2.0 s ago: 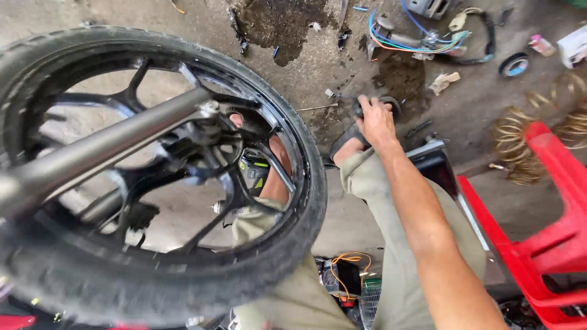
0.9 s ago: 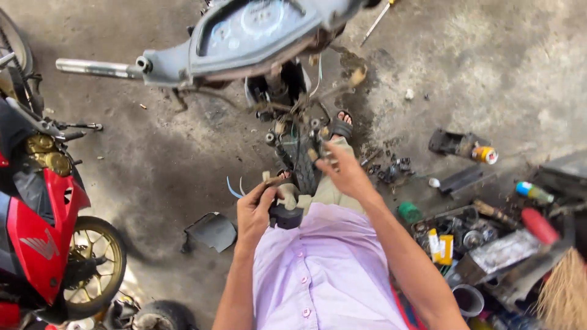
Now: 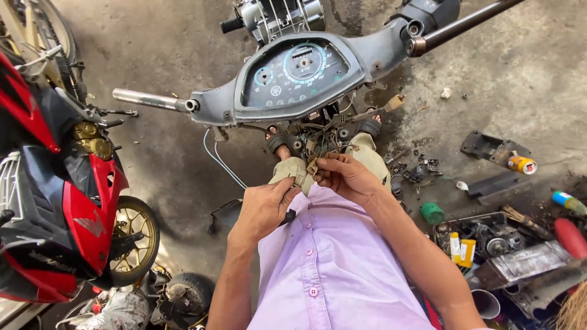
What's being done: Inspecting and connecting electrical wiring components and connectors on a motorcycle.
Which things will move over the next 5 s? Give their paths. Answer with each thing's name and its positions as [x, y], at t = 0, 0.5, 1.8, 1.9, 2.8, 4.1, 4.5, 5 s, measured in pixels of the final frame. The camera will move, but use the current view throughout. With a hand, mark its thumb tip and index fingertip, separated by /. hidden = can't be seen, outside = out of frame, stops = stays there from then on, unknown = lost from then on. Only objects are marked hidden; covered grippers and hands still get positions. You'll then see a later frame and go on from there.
black electrical switch unit with lead: [287, 217] [284, 223] [281, 235] [282, 236] [280, 233] [293, 205] [295, 204] [297, 196]
thin light blue wire: [220, 160] [263, 157] hidden hidden hidden [252, 161] [255, 175] [256, 181]
left hand: [298, 187]/[295, 186] [301, 179]/[297, 195] [303, 170]/[299, 196] [303, 171]/[301, 197] [300, 167]/[309, 189] [305, 183]/[310, 179] [303, 189]/[306, 188] [303, 187]/[304, 182]
right hand: [320, 161]/[320, 164] [317, 166]/[322, 170] [311, 157]/[317, 172] [311, 158]/[316, 172] [309, 169]/[308, 171] [308, 163]/[313, 169] [308, 175]/[311, 174] [341, 157]/[341, 154]

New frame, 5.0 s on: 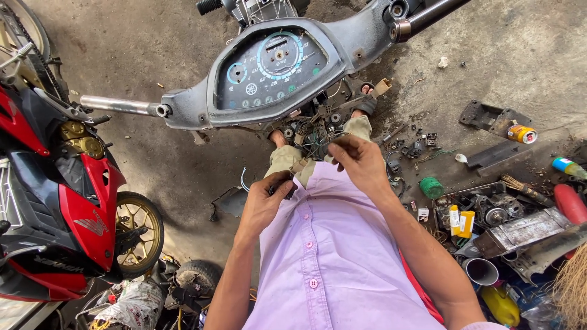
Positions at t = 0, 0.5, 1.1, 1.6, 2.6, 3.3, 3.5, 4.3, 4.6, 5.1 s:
black electrical switch unit with lead: [287, 192] [288, 202] [286, 191] [277, 161] hidden hidden hidden hidden hidden hidden
beige wiring harness connector: [307, 169] [304, 162] [301, 159] [322, 158] [316, 170] [324, 157] [349, 144] [351, 138] [337, 145] [333, 165]
thin light blue wire: [243, 180] [252, 175] [256, 172] [236, 169] hidden hidden hidden hidden [304, 159] [316, 186]
left hand: [292, 182]/[294, 176] [290, 183]/[297, 173] [287, 177]/[294, 169] [292, 173]/[293, 165] [303, 133]/[307, 123] [288, 129]/[291, 129] [291, 119]/[290, 118] [274, 160]/[273, 137] [297, 156]/[306, 160] [314, 189]/[322, 183]
right hand: [330, 148]/[330, 145] [320, 158]/[318, 157] [305, 165]/[303, 154] [324, 164]/[321, 154] [336, 157]/[339, 140] [323, 167]/[319, 153] [346, 154]/[347, 137] [358, 131]/[354, 125] [338, 150]/[350, 122] [324, 192]/[321, 186]

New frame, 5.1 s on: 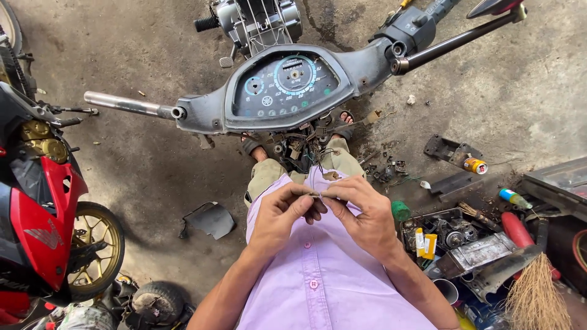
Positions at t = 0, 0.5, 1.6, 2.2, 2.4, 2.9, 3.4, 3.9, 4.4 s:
beige wiring harness connector: [330, 175] [330, 175] [340, 166] [328, 182] [328, 182] [328, 182] [328, 182] [328, 180] [336, 164]
thin light blue wire: [316, 194] [277, 194] [323, 171] [333, 189] [330, 192] [325, 194] [297, 195] [300, 194] [326, 168]
left hand: [313, 198]/[319, 193] [280, 197]/[286, 195] [323, 177]/[325, 174] [330, 208]/[333, 189] [326, 215]/[326, 193] [322, 214]/[322, 193] [293, 194]/[297, 185] [293, 184]/[295, 183] [326, 171]/[328, 175]
right hand: [324, 199]/[322, 194] [330, 190]/[343, 162] [345, 170]/[353, 159] [335, 194]/[336, 191] [333, 203]/[333, 192] [329, 204]/[328, 195] [335, 196]/[351, 167] [321, 185]/[326, 172] [347, 164]/[339, 158]

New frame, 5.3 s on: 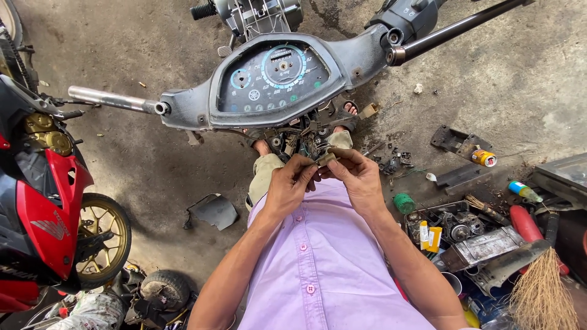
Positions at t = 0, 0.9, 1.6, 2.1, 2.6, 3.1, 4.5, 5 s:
beige wiring harness connector: [326, 159] [312, 175] [321, 164] [333, 156] [332, 155] [332, 156] [325, 160] [304, 186]
thin light blue wire: [315, 165] [299, 172] [302, 165] [308, 167] [308, 166] [306, 172] [307, 169] [292, 205]
left hand: [314, 166]/[316, 169] [301, 168]/[304, 164] [308, 166]/[309, 162] [309, 168]/[309, 168] [311, 167]/[313, 173] [313, 173]/[315, 176] [308, 169]/[311, 170] [296, 193]/[296, 182]
right hand: [331, 162]/[330, 152] [306, 180]/[307, 169] [316, 171]/[321, 158] [340, 158]/[337, 144] [338, 157]/[334, 144] [338, 160]/[335, 146] [330, 164]/[328, 151] [303, 202]/[301, 192]

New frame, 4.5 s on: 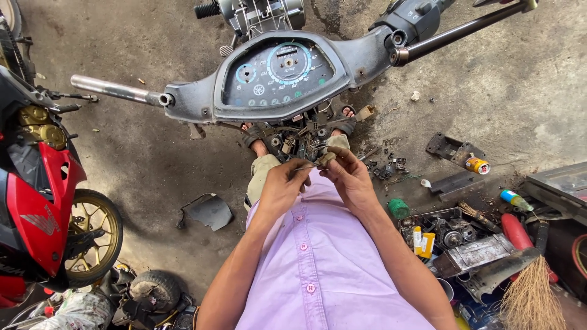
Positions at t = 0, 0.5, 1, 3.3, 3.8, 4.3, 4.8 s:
beige wiring harness connector: [326, 159] [306, 181] hidden hidden hidden [317, 183] [323, 168]
thin light blue wire: [307, 167] [294, 200] [299, 196] hidden hidden hidden [304, 176]
left hand: [309, 167]/[312, 168] [297, 188]/[298, 178] [293, 200]/[299, 182] unknown
right hand: [330, 164]/[329, 150] [304, 197]/[303, 187] [306, 202]/[303, 198] [339, 210]/[316, 184] [323, 187]/[323, 168] [315, 196]/[318, 169] [328, 169]/[320, 164]

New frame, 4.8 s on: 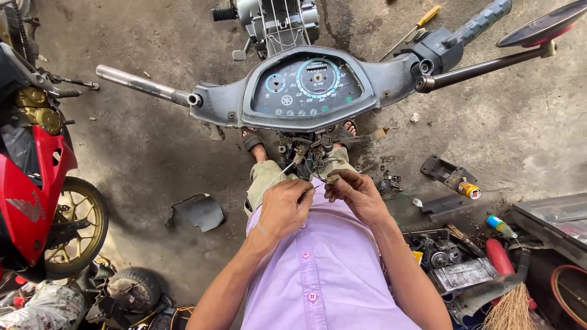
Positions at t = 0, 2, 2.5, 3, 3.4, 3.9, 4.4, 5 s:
beige wiring harness connector: [332, 181] hidden [343, 152] [345, 165] [336, 196] [302, 202] [290, 203] [291, 192]
thin light blue wire: [315, 187] hidden [307, 149] [296, 151] [301, 152] [306, 153] [303, 141] [302, 139]
left hand: [312, 191]/[312, 193] [292, 155]/[299, 142] [304, 152]/[307, 147] [287, 154]/[294, 145] [294, 160]/[304, 158] [298, 166]/[303, 157] [300, 159]/[295, 150] [296, 170]/[296, 165]

